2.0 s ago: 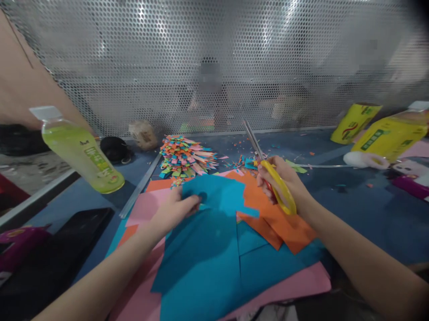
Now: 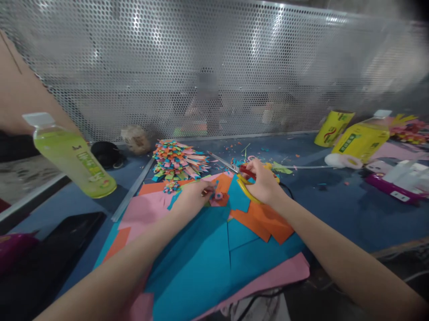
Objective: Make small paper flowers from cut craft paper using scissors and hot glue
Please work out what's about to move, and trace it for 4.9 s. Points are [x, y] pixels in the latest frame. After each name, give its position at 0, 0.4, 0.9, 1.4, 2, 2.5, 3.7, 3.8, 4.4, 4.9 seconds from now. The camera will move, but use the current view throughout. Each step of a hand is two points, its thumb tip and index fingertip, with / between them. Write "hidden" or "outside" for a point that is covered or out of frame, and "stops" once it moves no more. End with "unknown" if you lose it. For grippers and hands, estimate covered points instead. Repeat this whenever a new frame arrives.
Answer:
yellow-handled scissors: [240, 177] [240, 176] [242, 177] [238, 187] [235, 192] [234, 192] [234, 191] [234, 191] [243, 188] [243, 186]
small blue paper strip: [224, 184] [225, 183] [228, 188] [195, 161] [210, 168] [212, 170] [207, 173] [207, 173] [204, 182] hidden
left hand: [212, 193]/[217, 191] [223, 194]/[222, 180] [226, 198]/[222, 186] [190, 167]/[186, 164] [201, 176]/[197, 173] [206, 179]/[200, 176] [206, 179]/[201, 177] [206, 179]/[201, 177] [205, 180]/[199, 178] [224, 197]/[221, 188]
right hand: [239, 181]/[247, 172] [228, 187]/[239, 176] [231, 190]/[239, 175] [231, 193]/[241, 185] [227, 198]/[237, 190] [226, 198]/[237, 190] [228, 197]/[240, 191] [229, 196]/[241, 191] [247, 192]/[251, 184] [228, 193]/[227, 195]

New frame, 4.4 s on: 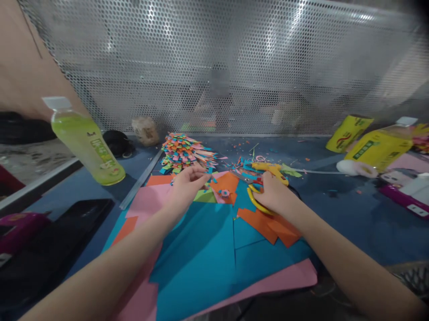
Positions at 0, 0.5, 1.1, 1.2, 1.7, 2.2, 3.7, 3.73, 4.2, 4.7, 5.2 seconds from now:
small blue paper strip: [212, 177] hidden hidden hidden hidden hidden hidden hidden hidden hidden [233, 195]
small pink and blue paper flower: [225, 193] [225, 193] [225, 193] [225, 193] [225, 193] [227, 192] [229, 201] [229, 201] [231, 189] stops
left hand: [214, 175]/[208, 173] [231, 194]/[229, 185] [222, 191]/[221, 179] [216, 184]/[215, 172] [215, 180]/[218, 160] [228, 189]/[223, 168] [224, 195]/[231, 168] [225, 195]/[231, 167] [232, 190]/[227, 175] [229, 188]/[228, 174] [229, 187]/[227, 175]
right hand: [254, 191]/[259, 183] [237, 190]/[235, 192] [241, 187]/[239, 186] [242, 189]/[239, 186] [234, 196]/[228, 188] [237, 190]/[239, 195] [232, 203]/[230, 204] [232, 202]/[231, 204] [233, 195]/[233, 198] [233, 199]/[230, 195] [235, 197]/[226, 192]

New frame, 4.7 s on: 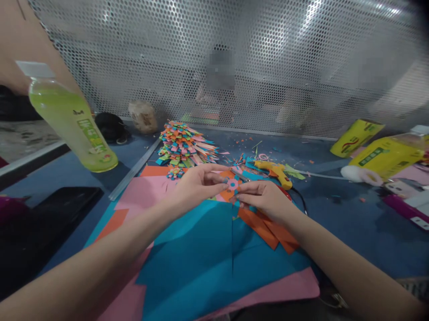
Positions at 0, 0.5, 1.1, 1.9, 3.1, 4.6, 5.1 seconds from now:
small pink and blue paper flower: [233, 185] [231, 184] [231, 183] [227, 177] [232, 184] [221, 178] hidden
left hand: [231, 186]/[231, 171] [231, 185]/[230, 172] [231, 185]/[229, 171] [227, 179]/[224, 171] [234, 185]/[229, 174] [222, 182]/[220, 173] [231, 186]/[231, 188]
right hand: [235, 199]/[231, 194] [237, 197]/[228, 190] [236, 198]/[228, 190] [242, 190]/[232, 179] [235, 195]/[236, 181] [236, 197]/[236, 186] [233, 194]/[235, 184]

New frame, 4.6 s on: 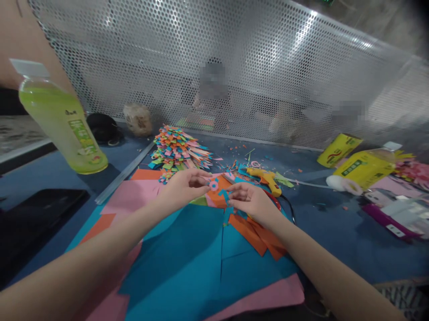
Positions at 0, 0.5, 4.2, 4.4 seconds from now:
small blue paper strip: [224, 193] hidden [190, 174] [190, 174]
left hand: [214, 188]/[213, 180] [224, 193]/[223, 195] [190, 179]/[187, 178] [191, 179]/[187, 179]

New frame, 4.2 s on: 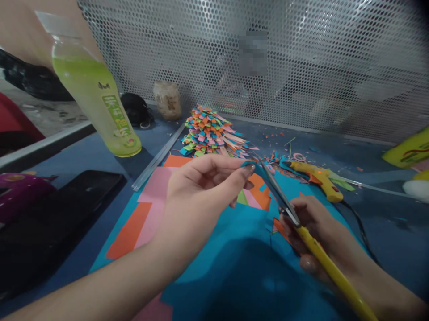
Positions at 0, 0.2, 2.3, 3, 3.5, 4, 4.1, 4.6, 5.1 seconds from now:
small blue paper strip: [248, 164] [248, 164] [237, 169] [240, 175] stops
left hand: [248, 171]/[245, 170] [249, 171]/[244, 170] [235, 151]/[238, 159] [237, 158]/[244, 167] [237, 161]/[237, 168] [239, 161]/[238, 170] stops

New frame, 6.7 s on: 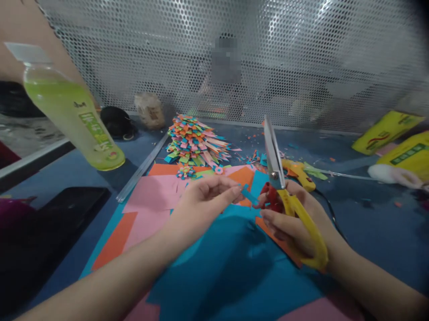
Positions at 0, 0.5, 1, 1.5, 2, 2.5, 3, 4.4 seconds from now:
yellow-handled scissors: [284, 193] [283, 195] [280, 215] [278, 227] stops
small blue paper strip: [249, 195] [252, 201] [230, 182] [221, 180] stops
left hand: [244, 188]/[241, 199] [248, 192]/[247, 202] [219, 169]/[219, 178] [218, 167]/[216, 178] [218, 167]/[215, 179] [216, 168]/[215, 177] stops
right hand: [258, 209]/[271, 195] [258, 213]/[272, 196] [263, 236]/[268, 210] [265, 257]/[268, 227] [266, 258]/[269, 230] [266, 254]/[268, 228] [264, 256]/[269, 229] [262, 254]/[270, 229]

